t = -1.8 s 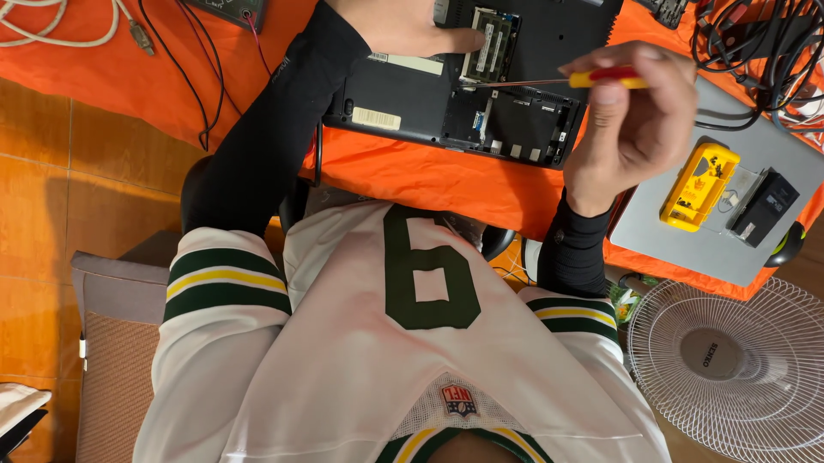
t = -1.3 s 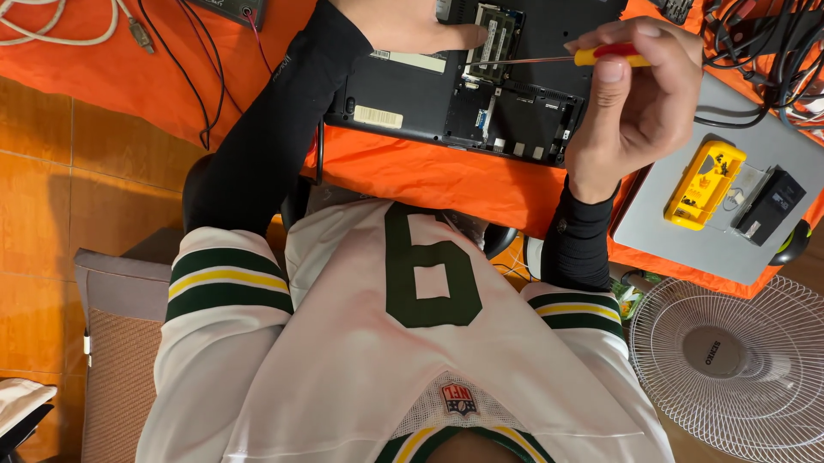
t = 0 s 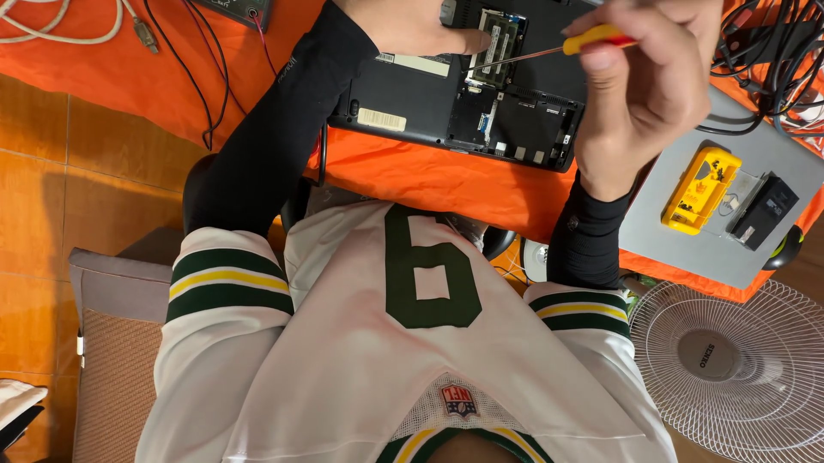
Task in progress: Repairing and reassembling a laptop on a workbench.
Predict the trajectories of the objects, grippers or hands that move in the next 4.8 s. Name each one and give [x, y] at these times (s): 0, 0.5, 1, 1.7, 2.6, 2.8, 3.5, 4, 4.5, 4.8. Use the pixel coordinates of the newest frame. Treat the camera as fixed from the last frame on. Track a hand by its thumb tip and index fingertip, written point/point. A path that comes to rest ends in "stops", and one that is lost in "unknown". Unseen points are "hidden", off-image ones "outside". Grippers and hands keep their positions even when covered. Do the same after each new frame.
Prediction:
yellow and red screwdriver: [569, 48] [577, 48] [571, 69] [565, 79] [545, 80] [531, 89] [525, 109] [548, 89] [516, 81] [545, 53]
left hand: [483, 44]/[453, 13] [479, 47]/[457, 20] [480, 44]/[455, 30] [454, 134]/[459, 54] [455, 137]/[460, 49] [455, 136]/[462, 50] [456, 147]/[464, 62] [453, 146]/[463, 58] [447, 143]/[454, 56] [444, 141]/[447, 46]
right hand: [577, 44]/[606, 18] [612, 38]/outside [608, 68]/[628, 34] [581, 78]/[585, 61] [551, 65]/[547, 38] [545, 80]/[544, 65] [532, 125]/[530, 105] [525, 111]/[536, 79] [515, 92]/[510, 62] [510, 108]/[506, 72]

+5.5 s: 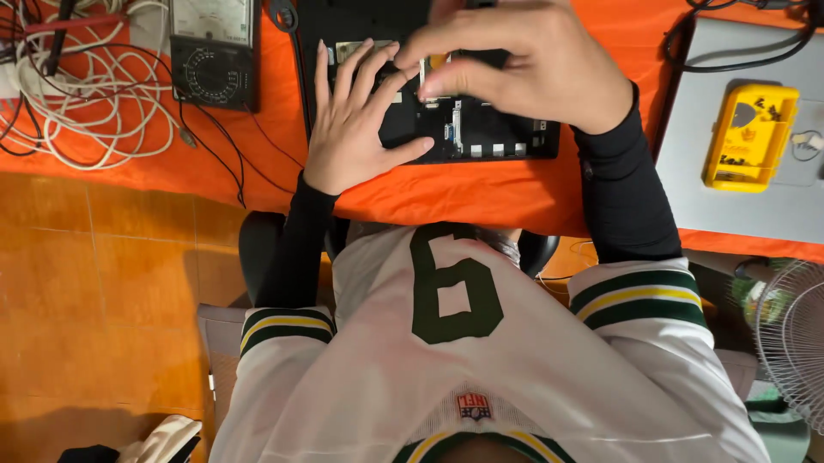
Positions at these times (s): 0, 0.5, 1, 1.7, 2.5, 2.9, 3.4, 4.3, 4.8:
yellow and red screwdriver: [435, 62] [433, 76] [426, 84] [430, 58] [470, 24] [812, 148] [719, 176] [658, 291] [646, 294]
left hand: [428, 142]/[412, 70] [429, 142]/[407, 71] [425, 145]/[405, 70] [429, 148]/[414, 78] [415, 128]/[407, 101] [418, 112]/[405, 104] [416, 110]/[408, 100] [397, 104]/[400, 95] [405, 96]/[407, 87]
right hand: [429, 90]/[415, 54] [448, 69]/[420, 66] [425, 102]/[405, 79] [455, 54]/[421, 45] [538, 23]/[540, 36] [802, 159]/outside [720, 195]/[733, 200] [650, 314]/[670, 297] [636, 318]/[652, 303]

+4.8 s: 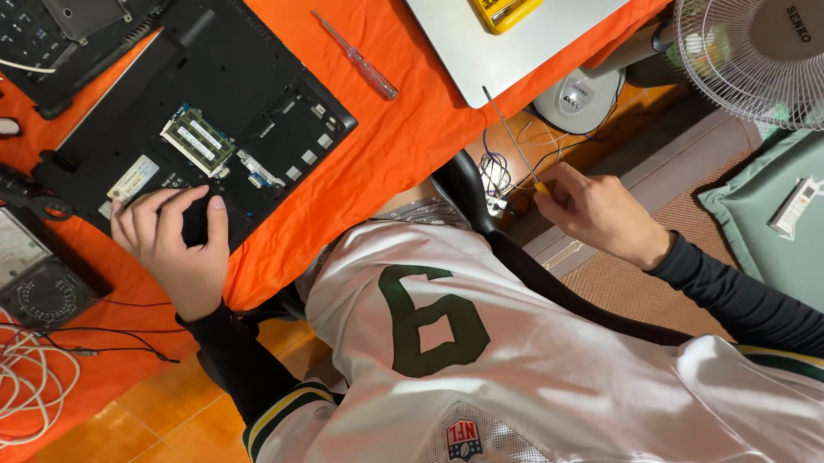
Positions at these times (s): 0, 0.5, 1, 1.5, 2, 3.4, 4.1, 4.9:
yellow and red screwdriver: [533, 177] [535, 176] [566, 148] [349, 131] [170, 164] [172, 159] [172, 159] [119, 208]
left hand: [212, 206]/[206, 200] [211, 209]/[203, 202] [209, 230]/[202, 222] [252, 238]/[192, 223] [249, 238]/[179, 229] [251, 238]/[183, 220] [239, 235]/[168, 224] [238, 238]/[166, 227]
right hand: [540, 204]/[544, 180] [544, 206]/[544, 178] [567, 178]/[572, 154] [367, 123]/[360, 93] [165, 151]/[132, 107] [169, 147]/[145, 107] [172, 145]/[161, 117] [124, 207]/[90, 195]

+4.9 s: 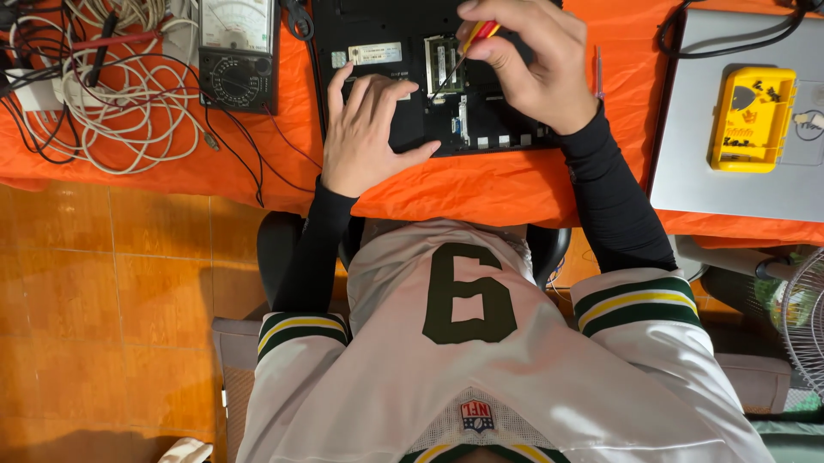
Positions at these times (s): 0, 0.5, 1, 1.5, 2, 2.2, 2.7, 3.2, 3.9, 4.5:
yellow and red screwdriver: [471, 41] [449, 38] [426, 48] [421, 50] [433, 35] [449, 36] [445, 53] [446, 44] stops
left hand: [436, 140]/[407, 86] [436, 144]/[407, 89] [423, 119]/[403, 98] [430, 139]/[391, 99] [433, 145]/[384, 102] [437, 143]/[391, 98] stops
right hand: [474, 44]/[471, 14] [443, 58]/[436, 24] [417, 71]/[391, 43] [419, 65]/[391, 38] [450, 46]/[436, 36] [440, 67]/[423, 45] [445, 78]/[421, 53] [439, 73]/[414, 48] [444, 72]/[416, 51] [448, 73]/[417, 48]

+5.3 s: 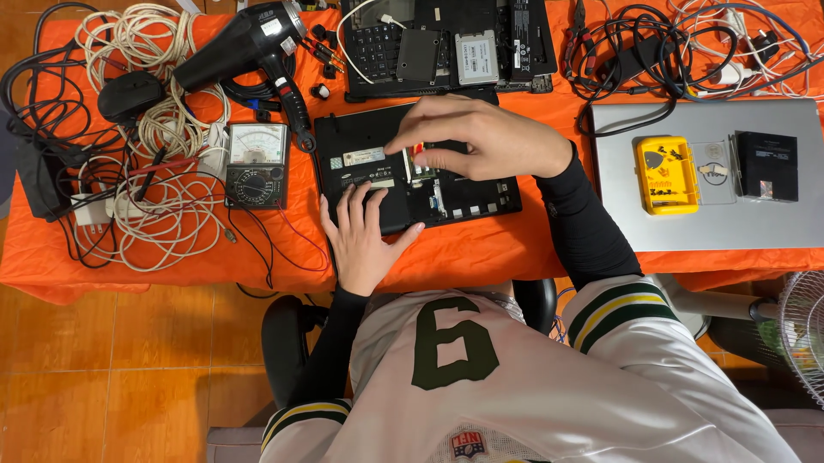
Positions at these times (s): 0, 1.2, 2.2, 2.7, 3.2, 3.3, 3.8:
yellow and red screwdriver: [417, 152] [418, 150] [403, 164] [410, 146] stops
right hand: [417, 167]/[390, 151] [415, 173]/[391, 158] [399, 182]/[382, 161] [410, 162]/[389, 143] stops

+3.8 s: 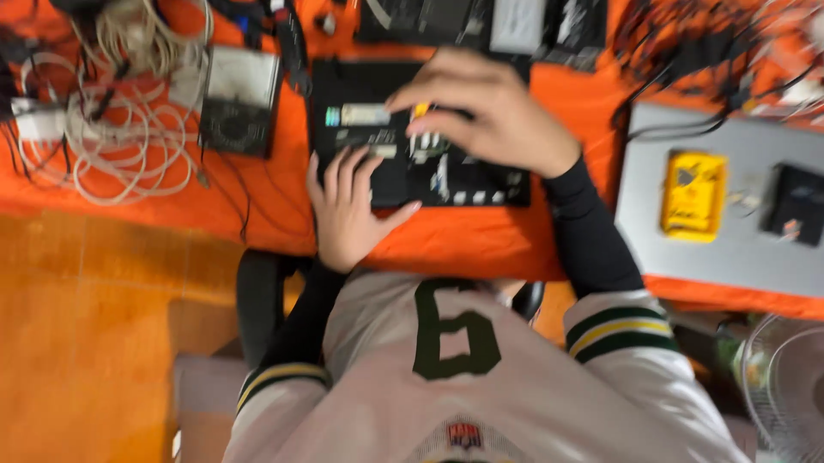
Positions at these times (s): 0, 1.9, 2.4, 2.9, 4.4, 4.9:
yellow and red screwdriver: [421, 112] hidden hidden hidden [697, 153] [443, 81]
left hand: [416, 204]/[379, 160] [418, 201]/[379, 155] [415, 199]/[381, 147] [412, 198]/[379, 148] [413, 176]/[355, 127] [399, 171]/[338, 122]

